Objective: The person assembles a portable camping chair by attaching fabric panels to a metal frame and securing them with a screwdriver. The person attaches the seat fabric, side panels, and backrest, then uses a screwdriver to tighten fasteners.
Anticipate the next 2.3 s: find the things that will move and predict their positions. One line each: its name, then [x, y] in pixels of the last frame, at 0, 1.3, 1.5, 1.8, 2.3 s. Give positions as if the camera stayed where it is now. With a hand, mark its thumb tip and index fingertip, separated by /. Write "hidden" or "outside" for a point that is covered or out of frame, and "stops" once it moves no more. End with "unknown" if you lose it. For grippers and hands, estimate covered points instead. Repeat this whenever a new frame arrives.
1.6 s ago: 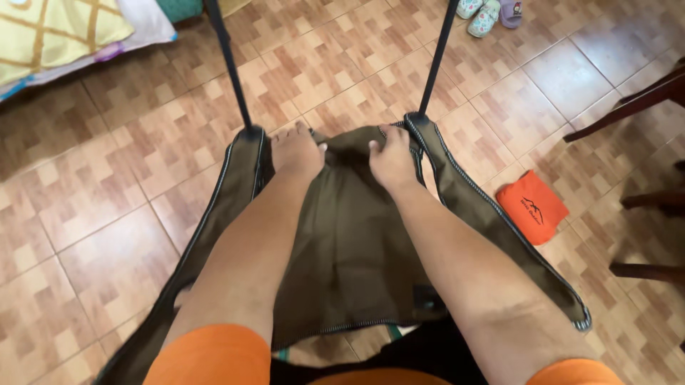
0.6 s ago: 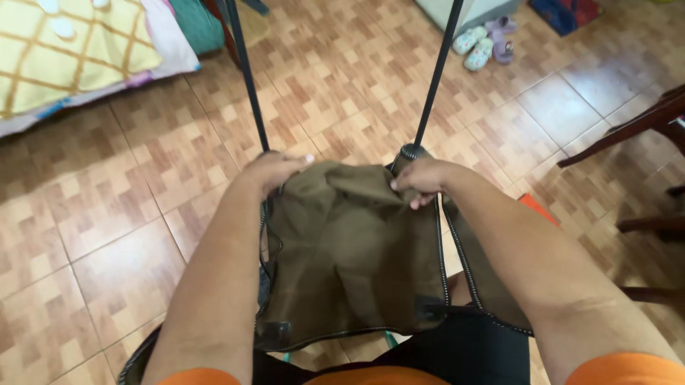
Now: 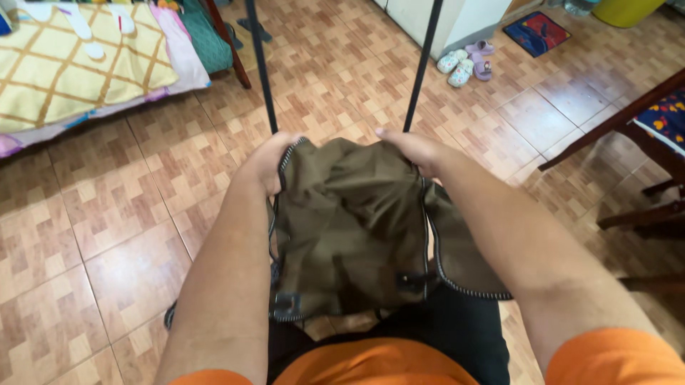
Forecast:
left hand: [304, 145]/[311, 154] [335, 197]/[331, 215] [320, 209]/[319, 211] [323, 200]/[316, 212] [338, 210]/[320, 206]
right hand: [382, 145]/[377, 157] [419, 197]/[411, 197] [417, 234]/[415, 232] [426, 248]/[432, 247] [388, 222]/[378, 187]

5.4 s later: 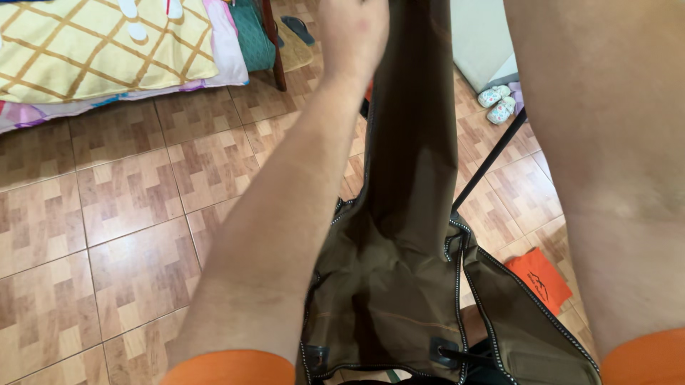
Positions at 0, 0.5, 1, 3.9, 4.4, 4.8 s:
olive folding camping chair: [391, 257] [396, 257] [392, 262] [481, 260] [449, 268] [399, 253]
left hand: outside/[371, 2] outside [353, 27]/[346, 38] [615, 18]/outside [510, 161]/[492, 116] [395, 292]/[377, 261]

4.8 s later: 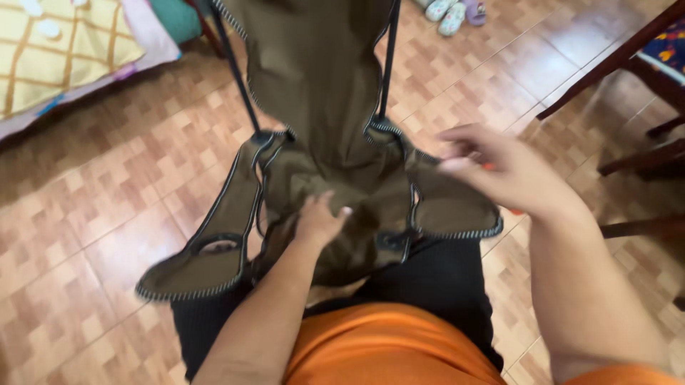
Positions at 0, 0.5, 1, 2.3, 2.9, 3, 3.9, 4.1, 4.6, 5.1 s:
olive folding camping chair: [334, 171] [336, 179] [339, 188] [324, 172] [322, 153] [320, 144] [320, 163] [330, 175] [330, 154] [320, 150]
left hand: [347, 211]/[328, 190] [260, 283]/[250, 284] [266, 256]/[269, 247] [224, 256]/[238, 262] [285, 273]/[285, 277] [313, 257]/[299, 245] [303, 179]/[281, 140] [322, 209]/[304, 169] [338, 294]/[335, 267] [207, 256]/[214, 249]
right hand: [454, 171]/[447, 145] [437, 233]/[441, 220] [412, 223]/[414, 214] [425, 209]/[422, 213] [391, 244]/[394, 250] [364, 239]/[379, 226] [341, 174]/[355, 136] [340, 205]/[349, 168] [352, 279]/[348, 269] [451, 202]/[445, 197]

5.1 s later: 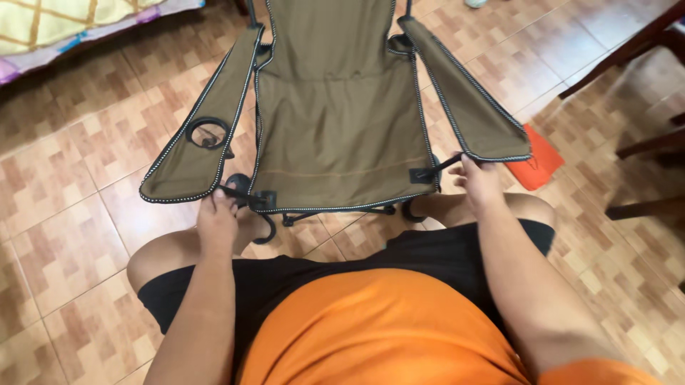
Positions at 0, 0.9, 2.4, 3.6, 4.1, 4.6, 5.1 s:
olive folding camping chair: [337, 96] [348, 64] [353, 95] [283, 128] stops
left hand: [221, 193]/[227, 188] [339, 101]/[333, 89] [338, 117]/[290, 77] [523, 233]/[559, 192] [517, 240]/[515, 221] [533, 225]/[520, 210] [535, 214]/[532, 204]
right hand: [464, 158]/[459, 153] [349, 101]/[350, 96] [377, 180]/[366, 174] [554, 219]/[551, 215] [483, 240]/[482, 245] [480, 229]/[486, 231] [501, 231]/[504, 230]

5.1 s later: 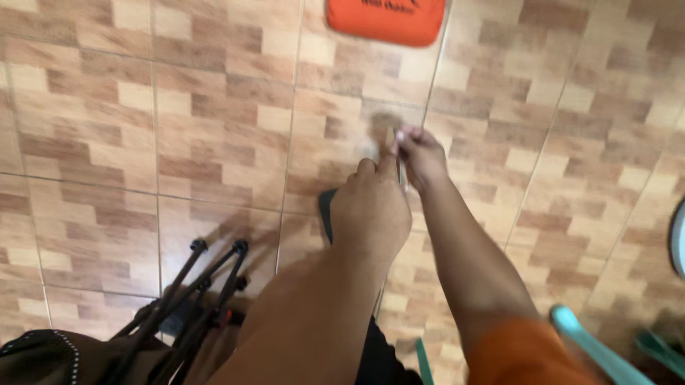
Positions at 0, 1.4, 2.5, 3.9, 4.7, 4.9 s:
green-handled screwdriver: [404, 184] [404, 184] [393, 191] [398, 209] outside outside
left hand: [403, 180]/[390, 152] [419, 147]/[403, 151] [400, 192]/[385, 192] [381, 188]/[380, 185] outside outside
right hand: [402, 135]/[405, 129] [393, 124]/[393, 126] [383, 192]/[390, 189] [395, 217]/[399, 212] outside outside

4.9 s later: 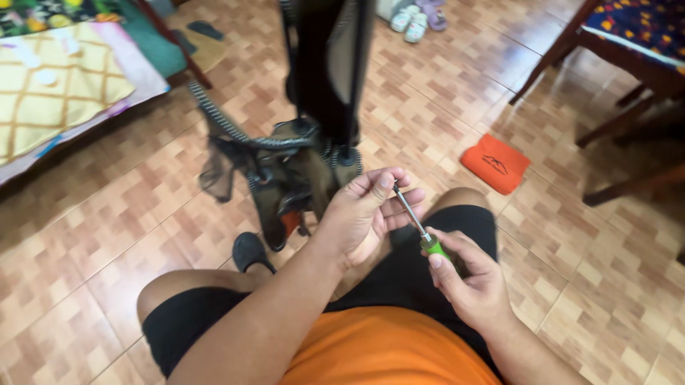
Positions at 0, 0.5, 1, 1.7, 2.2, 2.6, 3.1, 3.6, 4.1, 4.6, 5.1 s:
olive folding camping chair: [305, 134] [305, 134] [305, 134] [305, 134] [305, 134] [291, 128] [295, 135] [295, 132] [296, 144] [282, 149] [285, 132]
green-handled screwdriver: [427, 238] [334, 311] [328, 283] [297, 254] [303, 236] [311, 215] [287, 206] [292, 196] [280, 176] [217, 125] [201, 111]
small silver screw: [395, 185] [346, 201] [337, 195] [308, 185] [311, 169] [323, 158] [311, 160] [325, 162] [314, 148] [233, 104] hidden
left hand: [386, 175]/[399, 175] [329, 196]/[344, 195] [323, 188]/[338, 186] [291, 181]/[306, 172] [284, 169]/[292, 164] [268, 147]/[231, 107] [276, 134]/[261, 126] [268, 133]/[258, 123] [250, 122]/[235, 111] [222, 99]/[212, 91] [220, 91]/[232, 102]
right hand: [435, 259]/[430, 232] [401, 278]/[393, 252] [393, 254]/[383, 246] [356, 234]/[350, 227] [359, 229]/[353, 220] [368, 219]/[361, 210] [358, 220]/[350, 210] [369, 223]/[362, 214] [365, 213]/[357, 203] [302, 169]/[297, 165] [270, 139]/[261, 128]

